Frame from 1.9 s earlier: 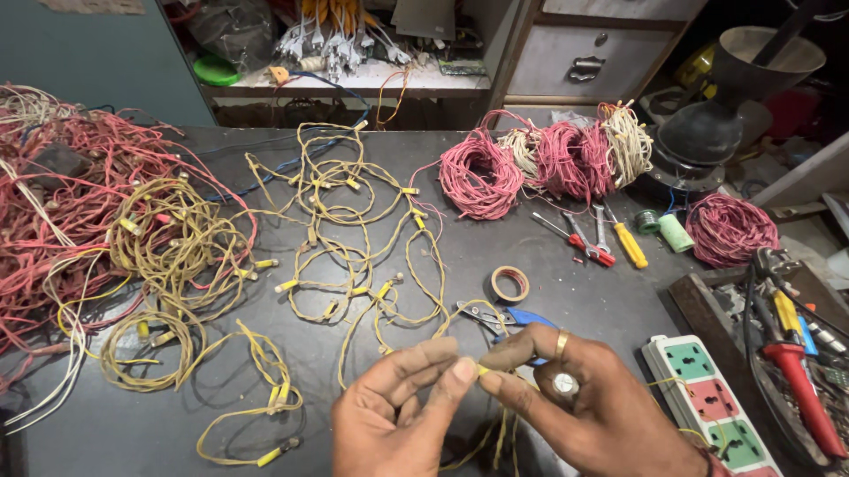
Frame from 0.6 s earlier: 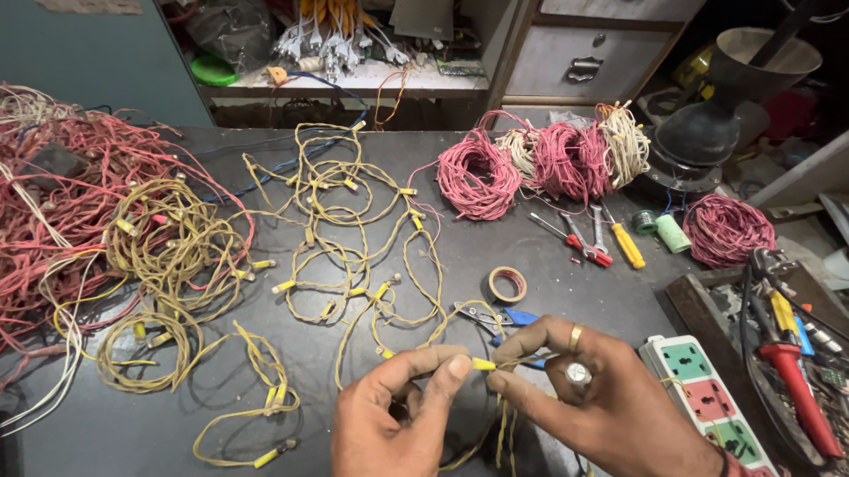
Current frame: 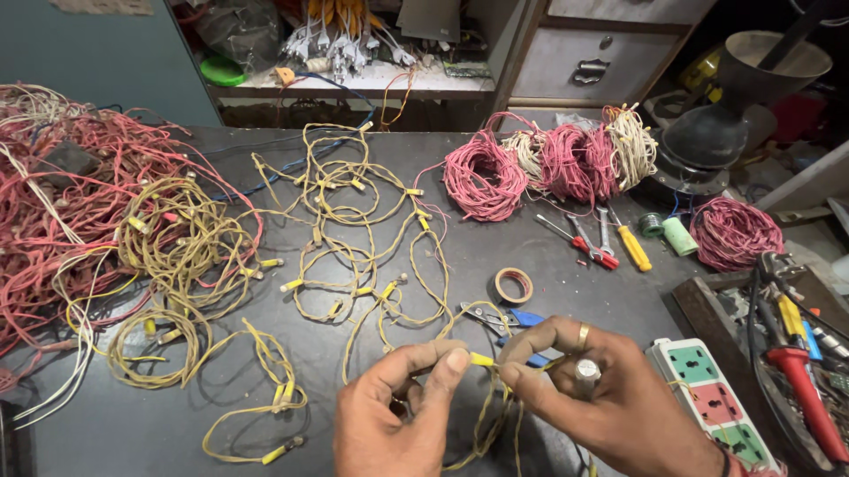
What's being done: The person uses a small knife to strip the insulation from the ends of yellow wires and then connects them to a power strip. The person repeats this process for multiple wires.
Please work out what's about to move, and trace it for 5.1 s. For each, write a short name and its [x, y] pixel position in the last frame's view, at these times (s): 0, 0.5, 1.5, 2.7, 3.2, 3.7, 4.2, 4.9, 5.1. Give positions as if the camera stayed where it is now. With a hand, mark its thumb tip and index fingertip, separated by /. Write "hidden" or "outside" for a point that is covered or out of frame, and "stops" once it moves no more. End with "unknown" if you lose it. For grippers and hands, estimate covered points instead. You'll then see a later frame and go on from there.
clear-handled tester screwdriver with black tip: [586, 372] [575, 371] [569, 384] [564, 373] [573, 373] [562, 371] [680, 333] [634, 333] [634, 332]
left hand: [461, 359]/[459, 348] [463, 361]/[461, 350] [469, 366]/[468, 358] [464, 366]/[460, 348] [461, 369]/[459, 355] [461, 361]/[453, 350] [488, 378]/[473, 370] [501, 390]/[485, 378] [501, 392]/[485, 380]
right hand: [519, 385]/[520, 370] [523, 394]/[510, 353] [504, 385]/[495, 364] [500, 380]/[493, 369] [517, 386]/[511, 379] [499, 374]/[494, 365] [770, 295]/[704, 315] [721, 291]/[667, 294] [718, 292]/[661, 288]

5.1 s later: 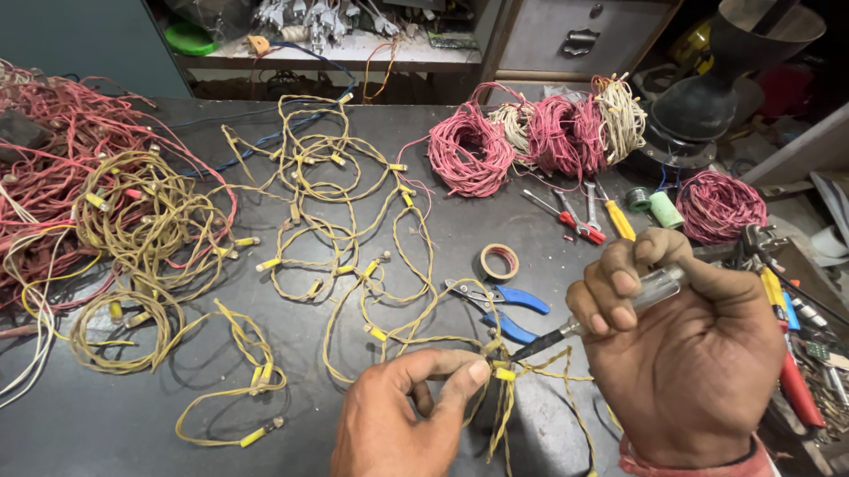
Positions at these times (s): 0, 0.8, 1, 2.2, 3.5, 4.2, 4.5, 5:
clear-handled tester screwdriver with black tip: [621, 305] [617, 309] [614, 309] [632, 310] [627, 311] [628, 313] [624, 313] [646, 310]
right hand: [707, 261]/[650, 258] [703, 262]/[641, 259] [700, 264]/[636, 260] [711, 277]/[640, 268] [706, 286]/[632, 274] [712, 286]/[638, 278] [704, 287]/[629, 284] [742, 279]/[663, 285]

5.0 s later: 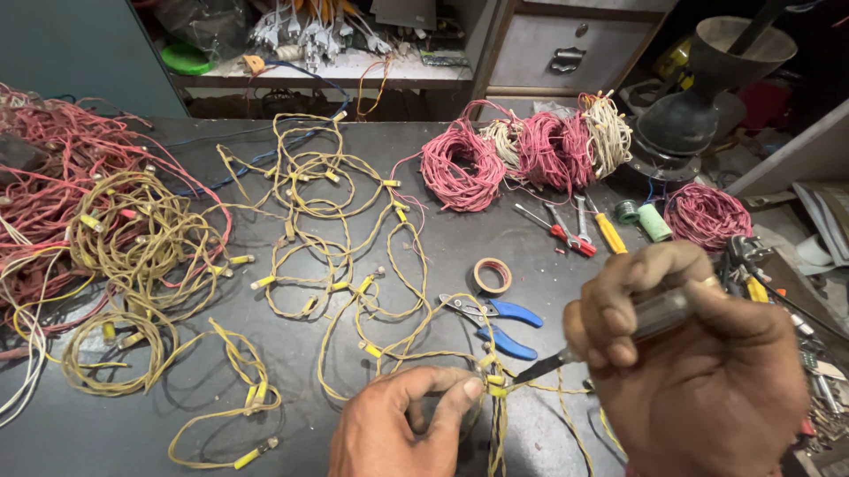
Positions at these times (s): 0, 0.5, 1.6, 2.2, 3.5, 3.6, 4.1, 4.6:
clear-handled tester screwdriver with black tip: [637, 322] [637, 322] [642, 293] [765, 292] [711, 321] [718, 316] [735, 312] [715, 313]
yellow string-light wire: [363, 290] [368, 288] [364, 275] [373, 280] [387, 285] [382, 287] [373, 277] [300, 282]
left hand: [475, 386]/[466, 381] [477, 386]/[466, 376] [475, 386]/[463, 374] [467, 369]/[458, 362] [471, 386]/[461, 368] [479, 405]/[463, 390] [413, 377]/[404, 364] [64, 291]/[34, 296]
right hand: [726, 291]/[652, 297] [721, 292]/[648, 290] [711, 258]/[649, 276] [821, 260]/[784, 282] [628, 318]/[615, 300] [639, 314]/[624, 294] [653, 299]/[645, 287] [636, 299]/[630, 286]

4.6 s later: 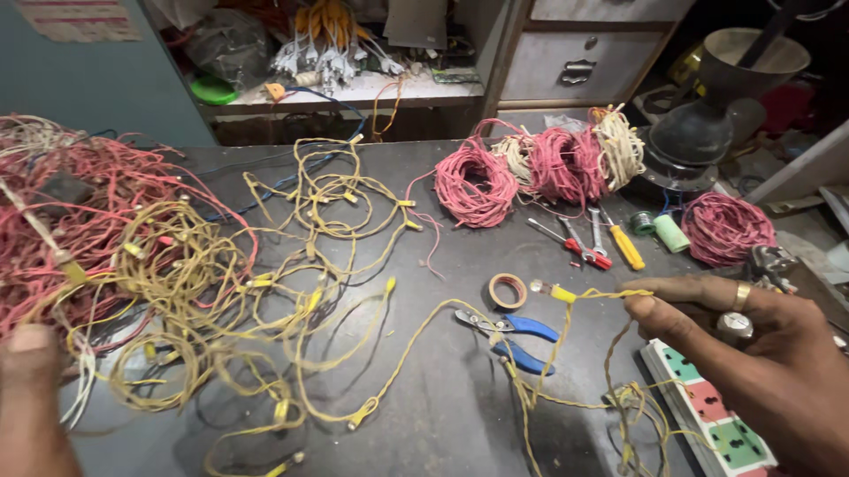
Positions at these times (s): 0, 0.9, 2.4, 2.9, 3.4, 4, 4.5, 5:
clear-handled tester screwdriver with black tip: [734, 327] [640, 345] [577, 385] [660, 343] [644, 335] [637, 333] [637, 339] [734, 319]
yellow string-light wire: [314, 302] [323, 325] [332, 332] [336, 332] [345, 330] stops
left hand: [102, 315]/[77, 320] [273, 324]/[268, 307] [470, 378]/[463, 368] [478, 387]/[470, 375] [500, 407]/[496, 396] [501, 413]/[497, 402] [499, 412]/[496, 401] [487, 404]/[483, 391]
right hand: [650, 313]/[645, 299] [571, 349]/[562, 329] [517, 401]/[503, 373] [717, 302]/[614, 287] [737, 293]/[666, 256] [723, 291]/[653, 250] [731, 295]/[652, 247] [841, 277]/[761, 249]

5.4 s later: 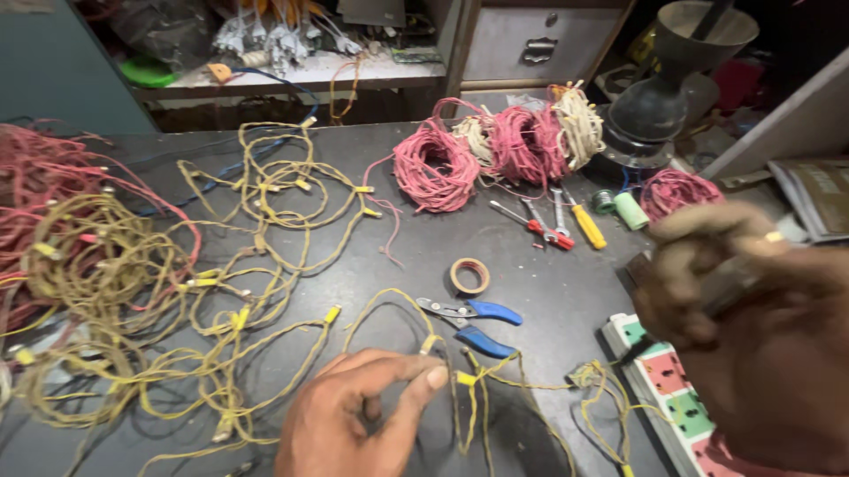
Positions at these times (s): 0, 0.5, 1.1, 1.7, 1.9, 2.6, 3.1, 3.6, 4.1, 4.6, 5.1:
clear-handled tester screwdriver with black tip: [710, 294] [543, 355] [589, 325] [592, 313] [602, 308] hidden hidden hidden [420, 450] [360, 434] [269, 411]
yellow string-light wire: [295, 325] [283, 330] [289, 327] [286, 330] [253, 337] [139, 354] [101, 369] [173, 358] [249, 345] [222, 350] [213, 360]
left hand: [435, 380]/[432, 368] [418, 364]/[413, 340] [346, 375]/[329, 351] [304, 377]/[287, 366] [265, 376]/[251, 362] outside outside [30, 341]/[33, 336] outside/[213, 462] outside/[121, 473] outside
right hand: [739, 257]/[676, 256] [481, 367]/[471, 349] [536, 329]/[532, 314] [563, 318]/[575, 305] [570, 305]/[575, 283] [371, 436]/[365, 411] [246, 441]/[251, 412] [275, 471]/[277, 427] [375, 437]/[373, 415] [349, 431]/[353, 392] [310, 365]/[252, 363]

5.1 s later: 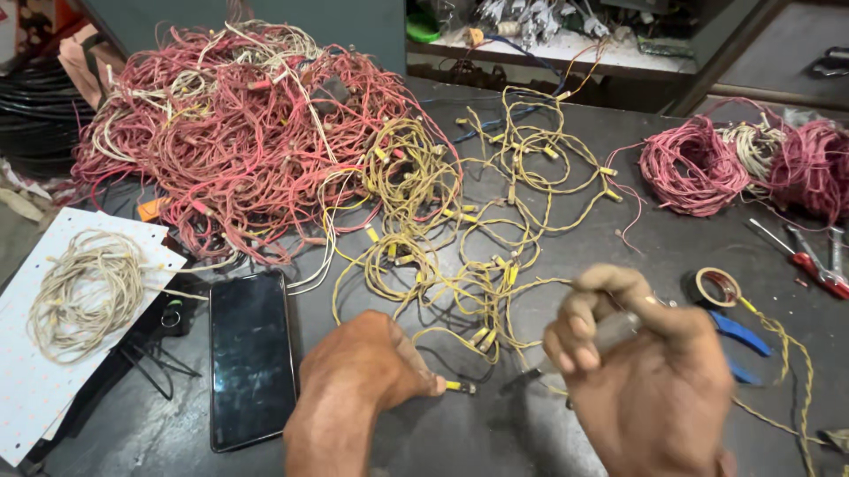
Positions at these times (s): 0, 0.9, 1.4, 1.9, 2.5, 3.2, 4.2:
clear-handled tester screwdriver with black tip: [604, 335] [535, 301] [533, 301] [532, 306] [526, 307] stops
yellow string-light wire: [508, 278] [494, 270] stops
left hand: [441, 394]/[411, 383] [448, 384]/[391, 346] stops
right hand: [661, 310]/[596, 290] [566, 266]/[519, 251] [559, 268]/[511, 250] [558, 272]/[509, 254] [552, 271]/[503, 255] stops

